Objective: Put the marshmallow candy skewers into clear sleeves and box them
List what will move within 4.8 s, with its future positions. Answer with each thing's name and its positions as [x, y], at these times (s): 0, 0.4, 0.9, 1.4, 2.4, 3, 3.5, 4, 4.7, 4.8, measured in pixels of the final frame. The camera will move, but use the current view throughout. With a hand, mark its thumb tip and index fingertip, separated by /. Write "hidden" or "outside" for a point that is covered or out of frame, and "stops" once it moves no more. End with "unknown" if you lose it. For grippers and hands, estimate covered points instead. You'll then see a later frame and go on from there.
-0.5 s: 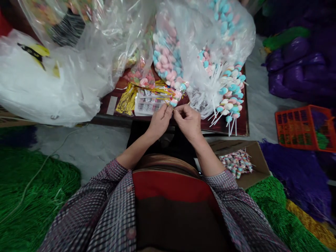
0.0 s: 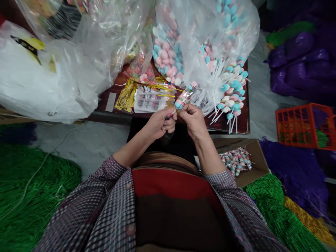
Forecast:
sleeved marshmallow skewer: [183, 99] [183, 95] [180, 90] [178, 88] [173, 97] [170, 92] [182, 108] [187, 105] [195, 111] [199, 113]
gold twist tie: [177, 111] [178, 108] [173, 102] [181, 93] [175, 97] hidden hidden hidden hidden hidden
left hand: [175, 106]/[174, 118] [177, 101]/[176, 116] [175, 99]/[172, 108] [169, 96]/[178, 113] [169, 111]/[174, 115] [171, 101]/[170, 99] [180, 107]/[182, 123] unknown
right hand: [175, 109]/[180, 113] [176, 105]/[176, 110] [175, 103]/[176, 108] [179, 94]/[179, 99] [176, 94]/[176, 99] [177, 106]/[175, 105] [189, 94]/[182, 89] [185, 96]/[185, 85] [201, 107]/[185, 100] [201, 112]/[188, 104]

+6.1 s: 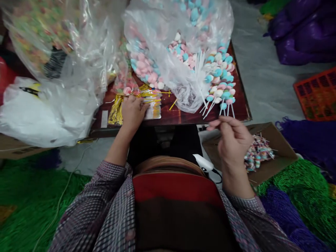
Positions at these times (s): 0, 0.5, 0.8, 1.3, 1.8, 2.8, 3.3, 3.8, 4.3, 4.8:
pastel marshmallow skewer: hidden hidden hidden hidden hidden hidden hidden [229, 91] [229, 93] [201, 102]
clear printed sleeve: hidden [147, 110] [148, 110] [158, 109] [167, 112] [174, 114] [175, 112] [164, 102] [159, 100] [158, 102]
left hand: [148, 104]/[145, 105] [145, 102]/[146, 105] [146, 99]/[145, 102] [158, 109]/[152, 97] [163, 110]/[160, 115] [169, 108]/[165, 113] [167, 107]/[161, 112] [157, 100]/[156, 108] [151, 98]/[153, 106] [149, 99]/[151, 107]
right hand: [224, 120]/[223, 116] [170, 114]/[165, 113] [167, 107]/[165, 108] [167, 102]/[165, 100] [175, 107]/[177, 115] [191, 105]/[192, 122] [194, 102]/[199, 119] [210, 103]/[218, 89] [222, 103]/[230, 90] [217, 119]/[213, 114]

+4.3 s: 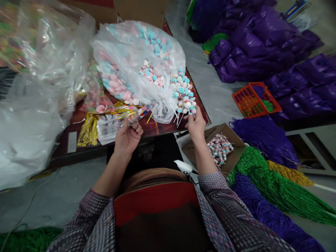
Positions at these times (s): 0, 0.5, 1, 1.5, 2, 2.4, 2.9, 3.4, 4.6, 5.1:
pastel marshmallow skewer: [192, 106] [172, 115] [164, 121] [187, 107] [186, 107] [192, 107] [189, 105] [173, 107] [169, 110] [166, 112]
clear printed sleeve: [136, 116] [135, 118] [137, 121] [136, 133] [138, 102] [142, 106] [146, 110] [150, 114] [148, 130] [147, 133]
blue marshmallow: hidden hidden hidden hidden hidden hidden [160, 75] [162, 95] [156, 99] [157, 102]
left hand: [128, 115]/[131, 122] [126, 116]/[129, 123] [127, 117]/[128, 125] [130, 123]/[126, 121] [148, 76]/[148, 79] [153, 79]/[151, 77] [160, 76]/[159, 79] [164, 96]/[164, 98] [156, 102]/[159, 102] [156, 107]/[161, 108]
right hand: [189, 114]/[192, 103] [186, 127]/[183, 124] [180, 129]/[177, 127] [195, 120]/[194, 120] [192, 120]/[191, 120] [199, 119]/[196, 120] [196, 115]/[193, 115] [188, 120]/[185, 118] [183, 126]/[180, 123] [181, 127]/[176, 125]

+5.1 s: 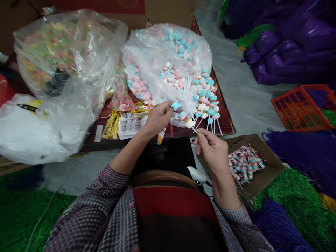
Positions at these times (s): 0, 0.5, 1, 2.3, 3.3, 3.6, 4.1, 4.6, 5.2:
pastel marshmallow skewer: [183, 115] [181, 116] [179, 116] [170, 111] [167, 112] [166, 113] [188, 99] [188, 103] [186, 107]
clear printed sleeve: [161, 134] [157, 136] [158, 135] [153, 122] [158, 121] [157, 123] [163, 124] [163, 126] [165, 129]
blue marshmallow: [174, 104] [172, 105] [171, 104] [169, 98] [161, 99] [159, 100] [187, 83] [187, 88] [185, 91]
left hand: [173, 109]/[179, 110] [176, 110]/[176, 108] [173, 107]/[177, 102] [140, 99]/[151, 97] [147, 113]/[147, 123] [151, 115]/[149, 123] [153, 125]/[152, 124] [154, 124]/[151, 124] [158, 127]/[156, 129]
right hand: [198, 133]/[193, 130] [196, 134]/[191, 130] [193, 134]/[188, 130] [161, 131]/[161, 128] unknown

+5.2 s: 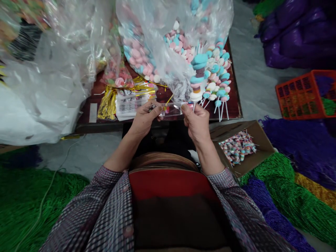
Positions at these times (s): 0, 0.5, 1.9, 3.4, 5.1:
pastel marshmallow skewer: [197, 82] [193, 81] [186, 118] [151, 79] [161, 90]
clear printed sleeve: [171, 109] [171, 110] [161, 110] [144, 71] [162, 92]
blue marshmallow: [200, 59] [193, 60] [171, 114] hidden hidden
left hand: [163, 106]/[159, 109] [161, 100]/[157, 107] [156, 95]/[150, 101] [164, 71]/[169, 83] [159, 97]/[168, 97]
right hand: [182, 103]/[180, 108] [186, 102]/[182, 112] [201, 125]/[199, 126] [177, 119]/[174, 115] [175, 116]/[170, 107]

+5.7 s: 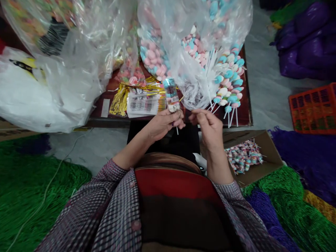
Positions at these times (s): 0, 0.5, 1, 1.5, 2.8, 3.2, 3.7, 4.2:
pastel marshmallow skewer: [172, 97] [200, 113] [153, 83] [128, 83] [155, 82] [157, 82] [168, 91] [162, 84]
clear printed sleeve: [172, 97] [201, 112] [153, 83] [128, 81] [155, 81] [157, 81] [168, 89] [162, 82]
gold twist tie: hidden hidden hidden [155, 87] [155, 99] [156, 101] [162, 109] [159, 101]
left hand: [187, 112]/[182, 119] [190, 124]/[189, 126] [151, 93]/[151, 103] [137, 91]/[138, 101] [154, 95]/[153, 105] [153, 91]/[155, 107] [160, 102]/[157, 118] unknown
right hand: [194, 114]/[189, 112] [191, 115]/[192, 107] [169, 94]/[165, 92] [161, 91]/[160, 94] [156, 100]/[154, 104] [156, 100]/[158, 103] [159, 108]/[158, 107] [159, 99]/[161, 104]

